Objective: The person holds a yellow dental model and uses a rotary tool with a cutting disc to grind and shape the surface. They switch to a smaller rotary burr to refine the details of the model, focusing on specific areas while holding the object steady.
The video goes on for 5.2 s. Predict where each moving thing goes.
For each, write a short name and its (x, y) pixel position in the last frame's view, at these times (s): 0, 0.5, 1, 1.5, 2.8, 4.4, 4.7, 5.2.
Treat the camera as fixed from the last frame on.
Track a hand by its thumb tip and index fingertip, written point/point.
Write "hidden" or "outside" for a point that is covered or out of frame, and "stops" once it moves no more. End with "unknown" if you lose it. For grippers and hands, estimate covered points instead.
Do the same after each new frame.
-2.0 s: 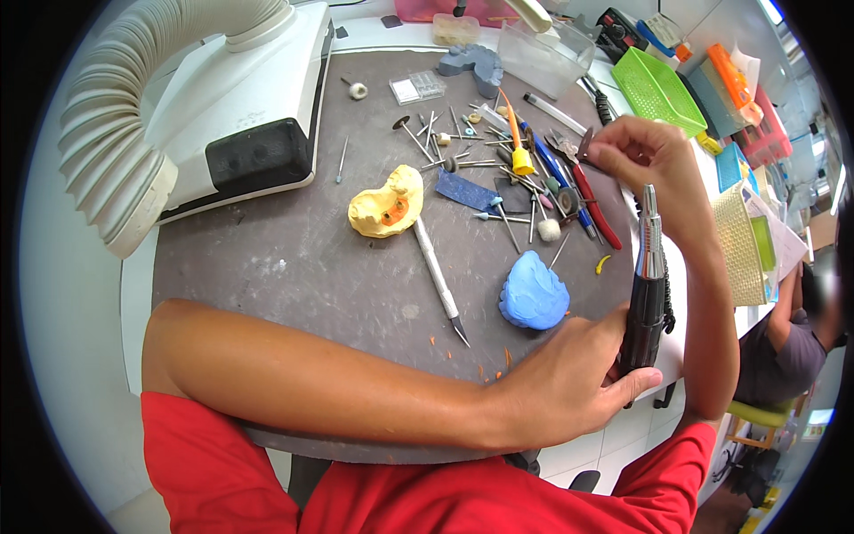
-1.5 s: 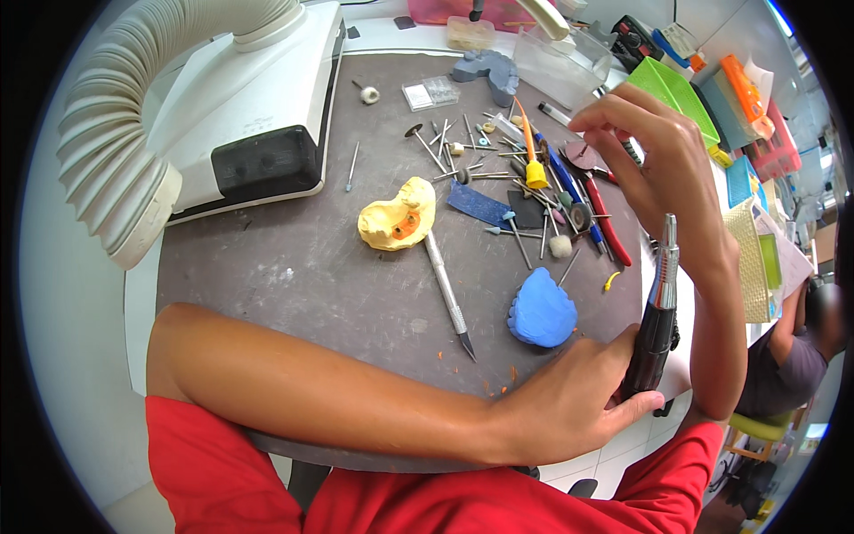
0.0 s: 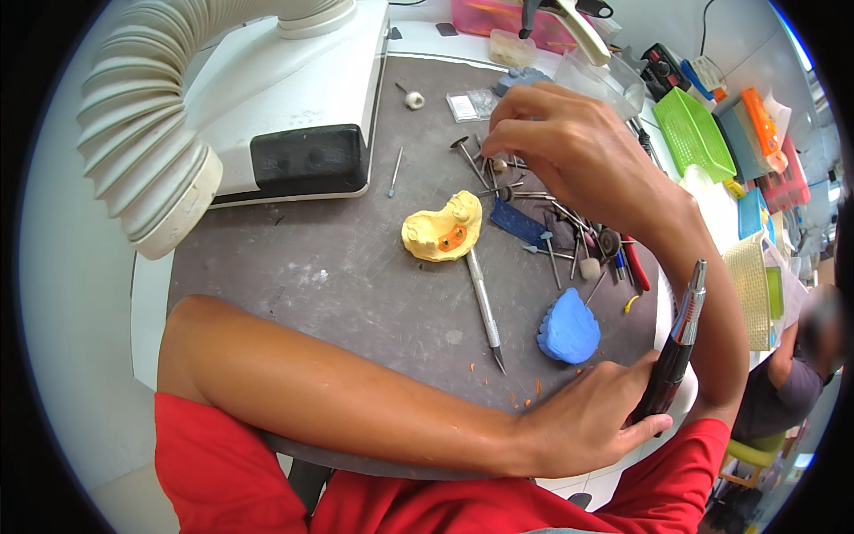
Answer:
black and silver rotary handpiece: (671, 360) (669, 352) (668, 354) (666, 346) (665, 346) (649, 332) stops
small grey-tipped rotary burr: hidden hidden hidden hidden hidden (688, 192) (686, 200) (671, 222)
left hand: (663, 417)/(663, 370) (663, 413)/(659, 375) (665, 412)/(656, 379) (667, 410)/(657, 378) (665, 414)/(653, 380) stops
right hand: (519, 148)/(505, 138) (548, 145)/(542, 137) (486, 157)/(497, 149) (537, 122)/(540, 117) (565, 174)/(568, 170) (693, 187)/(683, 173) (689, 196)/(679, 174) (675, 215)/(663, 203)

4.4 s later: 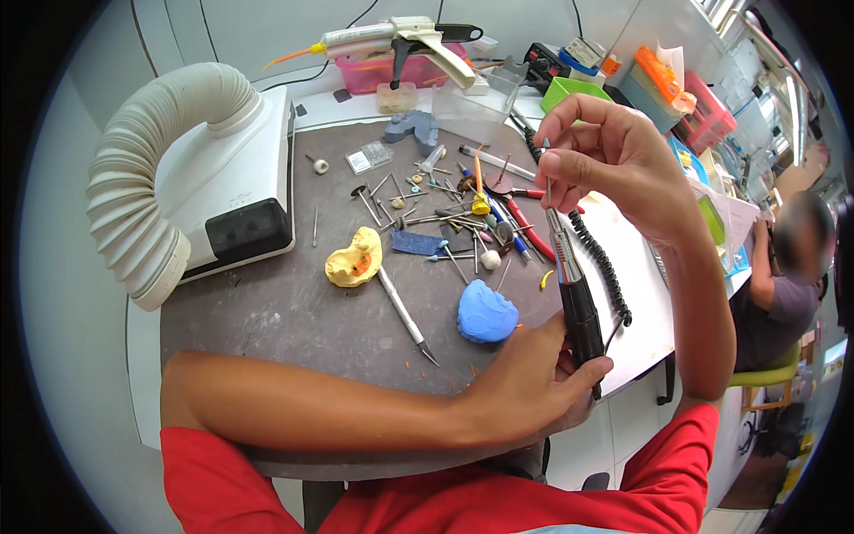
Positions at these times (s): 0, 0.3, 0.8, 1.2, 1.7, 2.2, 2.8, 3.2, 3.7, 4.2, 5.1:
black and silver rotary handpiece: (576, 302) (578, 302) (581, 300) (577, 296) (576, 296) (603, 354) (639, 375) (528, 353) (603, 268) (611, 320) (574, 342)
yellow dental model: (354, 262) (354, 262) (354, 262) (354, 262) (354, 262) (354, 262) (354, 262) (351, 255) (437, 248) (435, 286) (434, 297)
small grey-tipped rotary burr: (548, 167) (549, 174) (545, 198) (536, 189) (541, 198) (540, 249) (532, 332) (466, 244) (516, 153) (499, 250) (467, 288)
left hand: (605, 364)/(593, 343) (606, 366)/(592, 344) (610, 366)/(594, 341) (612, 359)/(596, 336) (609, 354)/(591, 333) (616, 383)/(627, 344) (409, 313)/(393, 243) (372, 278)/(348, 239) (453, 271)/(441, 217) (451, 309)/(438, 255) (463, 336)/(440, 267)
right hand: (547, 161)/(542, 153) (546, 170)/(540, 155) (543, 191)/(536, 185) (544, 171)/(534, 171) (560, 299)/(590, 277) (632, 530)/(544, 465) (569, 400)/(568, 366) (495, 337)/(492, 310) (535, 275)/(533, 200) (532, 308)/(539, 259) (499, 337)/(526, 296)

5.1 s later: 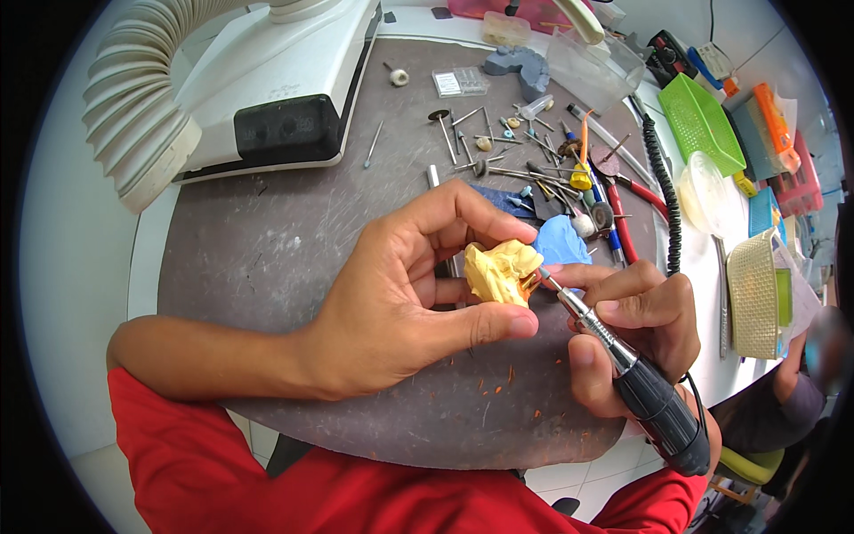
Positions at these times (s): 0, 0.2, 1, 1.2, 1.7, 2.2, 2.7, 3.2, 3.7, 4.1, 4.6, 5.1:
black and silver rotary handpiece: (640, 387) (639, 388) (637, 387) (639, 386) (638, 387) (637, 385) (641, 385) (644, 381) (650, 382) (626, 418) (602, 430) (600, 428)
yellow dental model: (503, 272) (501, 274) (500, 275) (502, 272) (502, 273) (502, 269) (502, 266) (507, 267) (508, 259) (509, 303) (493, 306) (495, 304)
small grey-tipped rotary burr: (544, 274) (541, 281) (537, 280) (545, 275) (539, 278) (538, 279) (547, 272) (554, 260) (580, 263) (557, 298) (531, 310) (525, 310)
right hand: (559, 346)/(610, 311) (558, 348)/(608, 311) (555, 350)/(603, 311) (559, 349)/(607, 310) (554, 348)/(600, 311) (554, 348)/(600, 311) (559, 348)/(608, 305) (568, 340)/(620, 299) (572, 339)/(620, 295) (557, 368)/(593, 333) (527, 371)/(560, 349) (525, 373)/(553, 348)

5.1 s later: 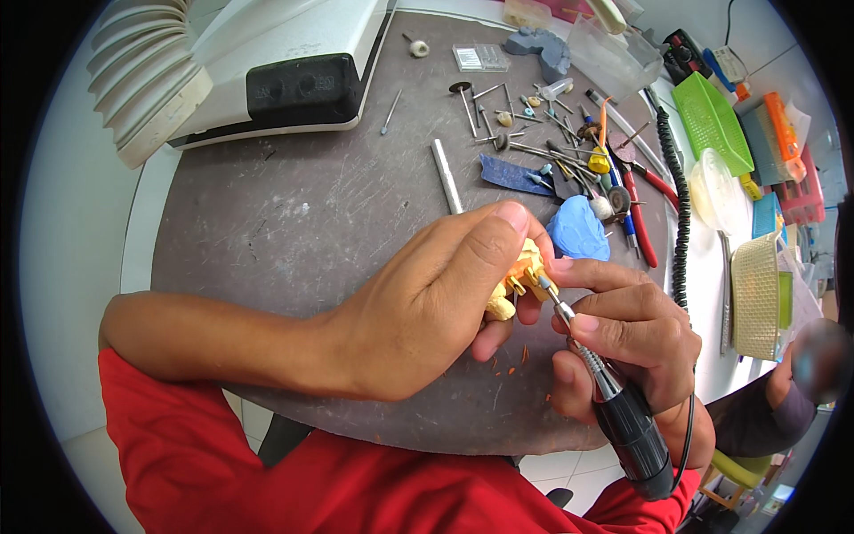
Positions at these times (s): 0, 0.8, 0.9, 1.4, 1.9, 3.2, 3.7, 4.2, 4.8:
right hand: (542, 352)/(576, 325) (545, 351)/(583, 323) (547, 351)/(580, 323) (549, 347)/(581, 321) (546, 346)/(577, 320) (545, 350)/(575, 318) (545, 351)/(576, 319) (547, 350)/(576, 316) (567, 359)/(595, 310)

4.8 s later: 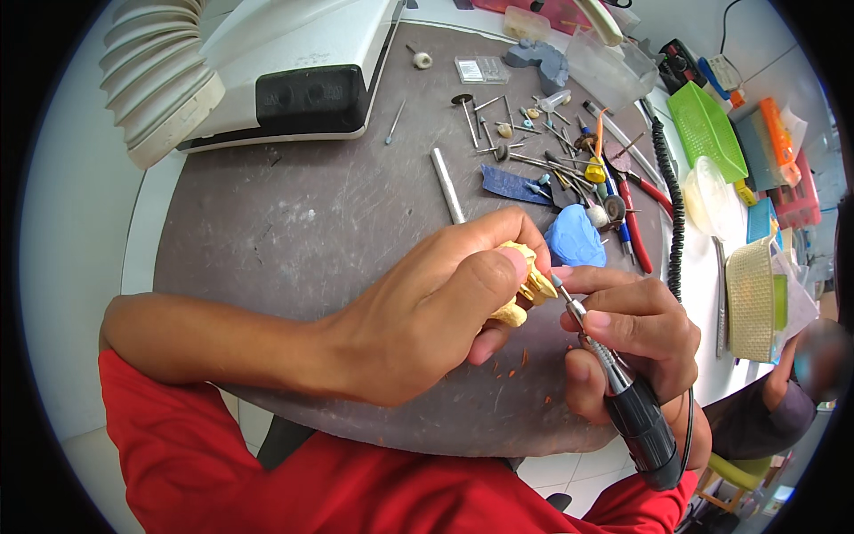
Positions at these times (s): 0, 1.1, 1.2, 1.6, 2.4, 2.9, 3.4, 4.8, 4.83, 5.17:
black and silver rotary handpiece: (630, 403) (663, 373) (661, 372) (653, 383) (646, 387) stops
yellow dental model: (524, 283) (524, 290) (529, 296) (527, 304) (521, 315) stops
small grey-tipped rotary burr: (558, 283) (564, 274) (566, 279) (553, 293) (550, 301) (551, 304) (553, 305) (545, 300) stops
left hand: (531, 238)/(544, 282) (557, 181)/(524, 314) (560, 188)/(518, 321) (579, 196)/(506, 325) (594, 192)/(501, 341) (601, 200)/(508, 340) (604, 202)/(508, 342) (585, 193)/(500, 337) (585, 193)/(501, 337) (574, 197)/(500, 333)
right hand: (565, 361)/(592, 313) (577, 328)/(604, 290) (576, 330)/(601, 297) (566, 343)/(594, 312) (566, 354)/(587, 318) (566, 359)/(586, 321) (566, 359)/(586, 320) (562, 359)/(582, 320) (561, 359)/(582, 320) (562, 350)/(588, 323)

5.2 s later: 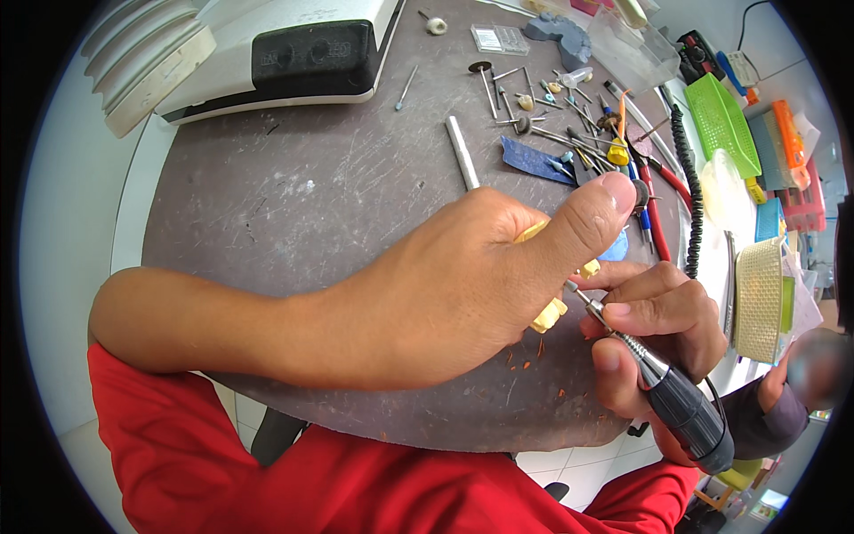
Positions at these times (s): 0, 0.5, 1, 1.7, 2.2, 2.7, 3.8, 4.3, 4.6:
black and silver rotary handpiece: (670, 392) (667, 390) (668, 390) (671, 391) (671, 390) (691, 372) (678, 337) (686, 342) (688, 341)
yellow dental model: (552, 304) (547, 303) (549, 304) (550, 306) (548, 281) (546, 258) (570, 251) (572, 282) (579, 279)
small grey-tipped rotary burr: (574, 287) (568, 287) (570, 287) (572, 286) (572, 286) (630, 247) (629, 184) (646, 187) (649, 188)
right hand: (587, 343)/(617, 315) (584, 348)/(611, 311) (591, 356)/(612, 312) (587, 357)/(611, 313) (583, 349)/(610, 310) (623, 311)/(652, 273) (604, 269)/(630, 239) (616, 272)/(643, 241) (620, 272)/(646, 238)

